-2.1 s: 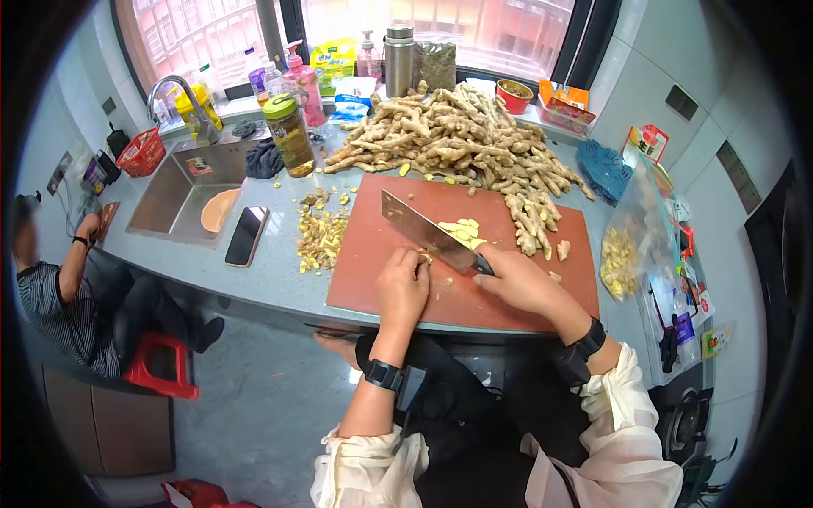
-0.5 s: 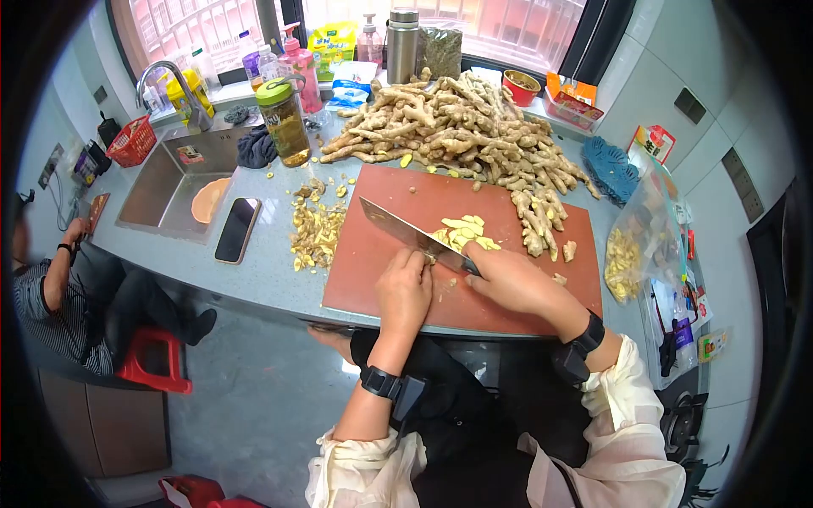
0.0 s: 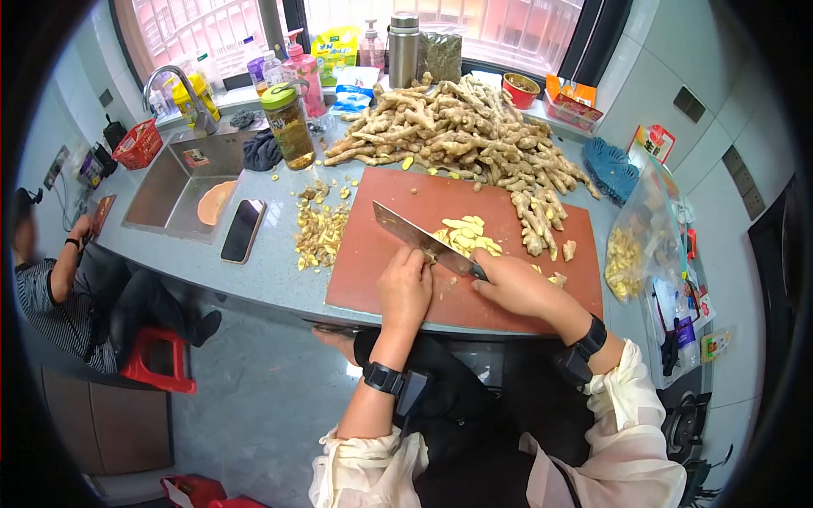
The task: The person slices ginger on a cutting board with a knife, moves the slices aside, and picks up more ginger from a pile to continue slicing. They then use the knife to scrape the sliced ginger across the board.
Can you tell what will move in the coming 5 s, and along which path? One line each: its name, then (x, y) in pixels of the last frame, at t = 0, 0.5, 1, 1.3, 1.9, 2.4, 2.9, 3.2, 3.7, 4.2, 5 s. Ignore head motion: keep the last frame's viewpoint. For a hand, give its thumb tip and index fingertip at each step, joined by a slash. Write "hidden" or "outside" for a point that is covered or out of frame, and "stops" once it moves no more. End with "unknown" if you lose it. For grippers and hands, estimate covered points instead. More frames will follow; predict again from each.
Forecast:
steel cleaver with black handle: (429, 244) (420, 234) (411, 228) (424, 240) (411, 220) (425, 239) (425, 247) (423, 248) (410, 258) (412, 237) (436, 240)
right hand: (473, 287)/(479, 268) (465, 277)/(471, 260) (454, 271)/(460, 254) (470, 283)/(476, 266) (448, 266)/(454, 247) (470, 280)/(474, 262) (472, 290)/(477, 270) (471, 290)/(477, 272) (470, 294)/(473, 278) (458, 279)/(463, 261) (473, 294)/(482, 276)

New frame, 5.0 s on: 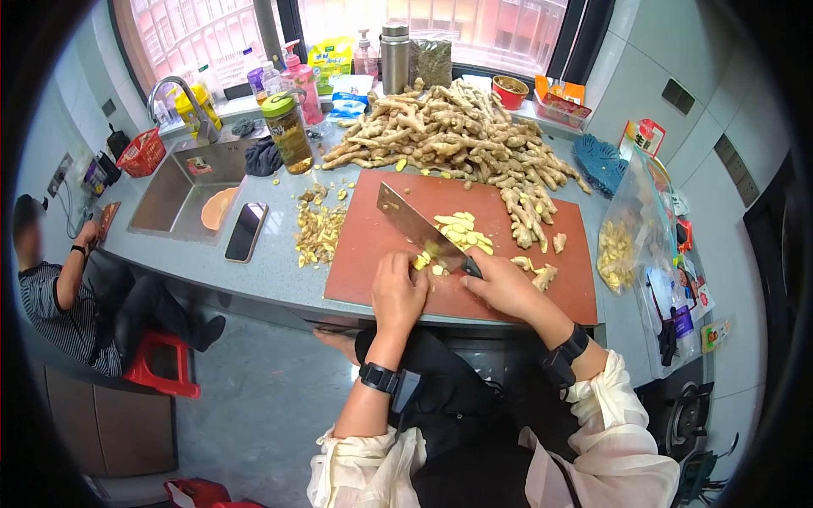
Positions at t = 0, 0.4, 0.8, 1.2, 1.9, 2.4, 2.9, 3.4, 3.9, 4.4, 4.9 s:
steel cleaver with black handle: (427, 234) (426, 248) (424, 253) (443, 239) (427, 248) (421, 253) (395, 242) (431, 251) (421, 251) (398, 238) (464, 235)
left hand: (422, 269)/(414, 261) (406, 271)/(399, 261) (406, 274)/(398, 263) (410, 271)/(403, 260) stops
right hand: (464, 284)/(472, 267) (466, 289)/(464, 268) (469, 293)/(473, 273) (480, 285)/(483, 264) (471, 291)/(475, 271) (471, 289)/(478, 275) (437, 279)/(444, 263) (474, 293)/(480, 275) (468, 294)/(477, 277) (438, 279)/(445, 260) (499, 291)/(499, 277)

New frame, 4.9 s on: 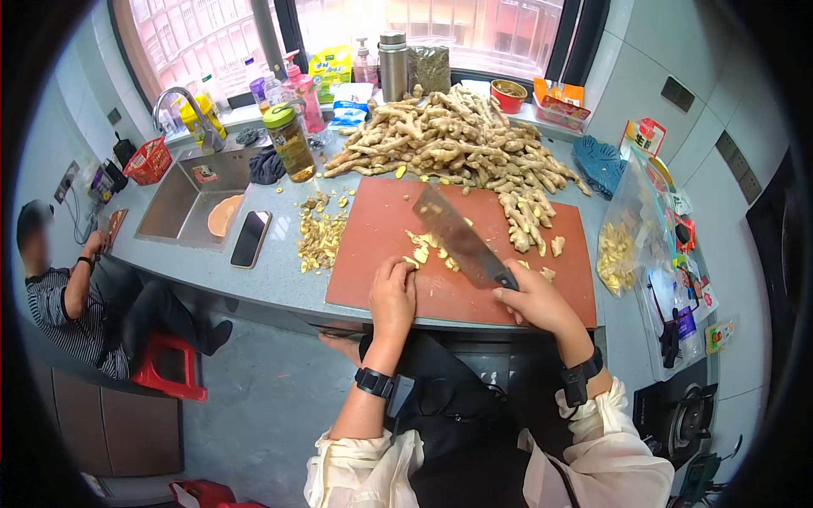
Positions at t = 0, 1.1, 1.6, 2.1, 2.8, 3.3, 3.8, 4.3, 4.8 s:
steel cleaver with black handle: (460, 240) (505, 245) (507, 245) (503, 245) (504, 248) (505, 250) (508, 251) (493, 246) (477, 231)
pile of yellow ginger slices: (434, 246) (434, 246) (434, 246) (434, 246) (434, 246) (434, 246) (434, 246) (434, 246) (456, 231)
left hand: (413, 274)/(411, 267) (428, 265)/(420, 262) (429, 269)/(421, 263) (430, 274)/(422, 264) (431, 274)/(423, 265) (430, 273)/(422, 265) (429, 273)/(421, 265) (424, 270)/(420, 265) (409, 262)/(402, 257)
right hand: (494, 295)/(495, 281) (529, 302)/(522, 291) (529, 302)/(521, 287) (518, 304)/(518, 290) (519, 305)/(519, 291) (520, 309)/(519, 288) (521, 309)/(520, 291) (521, 292)/(517, 276) (503, 272)/(501, 256)

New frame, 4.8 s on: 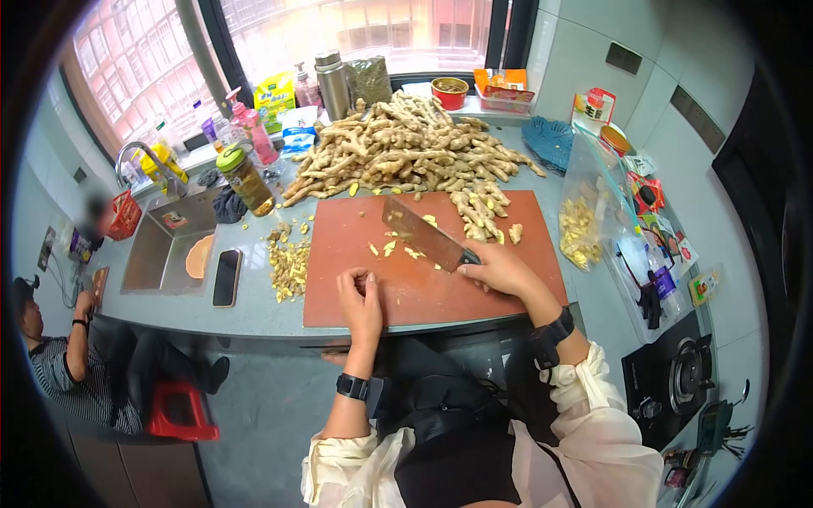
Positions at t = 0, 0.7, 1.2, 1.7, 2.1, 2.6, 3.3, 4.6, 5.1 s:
steel cleaver with black handle: (427, 237) (530, 218) (535, 216) (537, 220) (530, 232) (527, 238) (517, 237) stops
large branched ginger root: (478, 221) (475, 221) (469, 215) (458, 216) (436, 236) (438, 256) (457, 268) (459, 212) (468, 216)
knobby ginger chunk: hidden hidden hidden hidden hidden hidden (434, 296) (372, 283) (369, 274)
left hand: (371, 276)/(364, 273) (484, 244)/(463, 228) (467, 226)/(453, 212) (457, 233)/(444, 216) (430, 259)/(417, 238) (418, 282)/(413, 259) (439, 300)/(431, 278) (379, 287)/(374, 273) (367, 282)/(363, 266)
right hand: (461, 271)/(457, 256) (529, 263)/(526, 258) (532, 264)/(528, 258) (532, 263)/(529, 257) (537, 255)/(530, 253) (530, 270)/(542, 255) (450, 266)/(443, 261) (457, 222)/(464, 213) (530, 271)/(539, 248)

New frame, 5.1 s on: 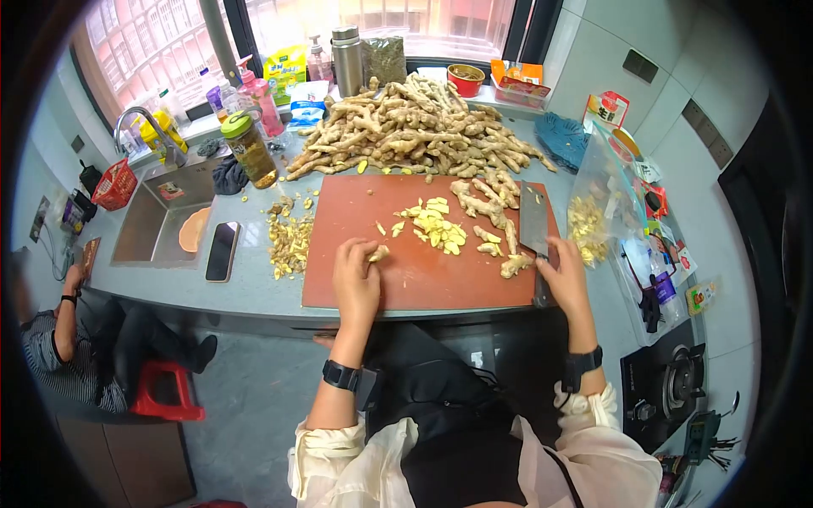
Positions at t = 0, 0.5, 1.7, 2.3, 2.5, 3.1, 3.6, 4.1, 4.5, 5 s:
steel cleaver with black handle: (535, 227) (531, 230) (372, 254) (369, 253) (375, 252) (374, 251) (360, 244) (362, 245) (367, 249) (375, 245)
knobby ginger chunk: (377, 254) (383, 277) (386, 269) stops
left hand: (373, 262)/(372, 245) (386, 288)/(377, 264) (387, 276)/(378, 267) stops
right hand: (540, 263)/(549, 240) (541, 278)/(554, 249) (455, 298)/(445, 271) (441, 296)/(441, 278) (442, 294)/(442, 276) (450, 297)/(448, 273) (450, 295)/(448, 274) (434, 287)/(444, 274) (443, 292)/(450, 276) (452, 294)/(453, 275)

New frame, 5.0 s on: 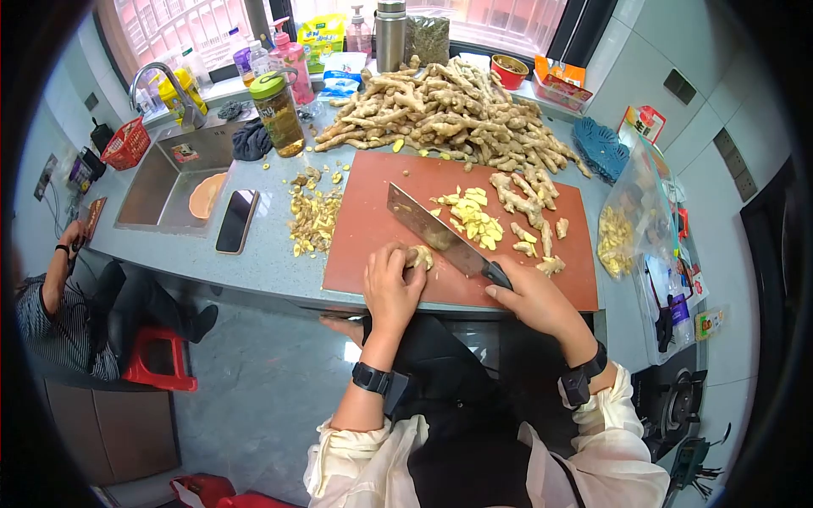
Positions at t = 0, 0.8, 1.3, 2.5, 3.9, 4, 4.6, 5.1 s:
steel cleaver with black handle: (441, 235) (421, 234) (413, 233) (435, 236) (431, 237) (431, 237) (410, 229) (412, 231)
right hand: (491, 293)/(492, 272) (471, 287)/(480, 270) (460, 279)/(470, 265) (487, 291)/(495, 272) (484, 292)/(489, 276) (482, 291)/(490, 275) (457, 278)/(470, 265) (462, 284)/(471, 267)

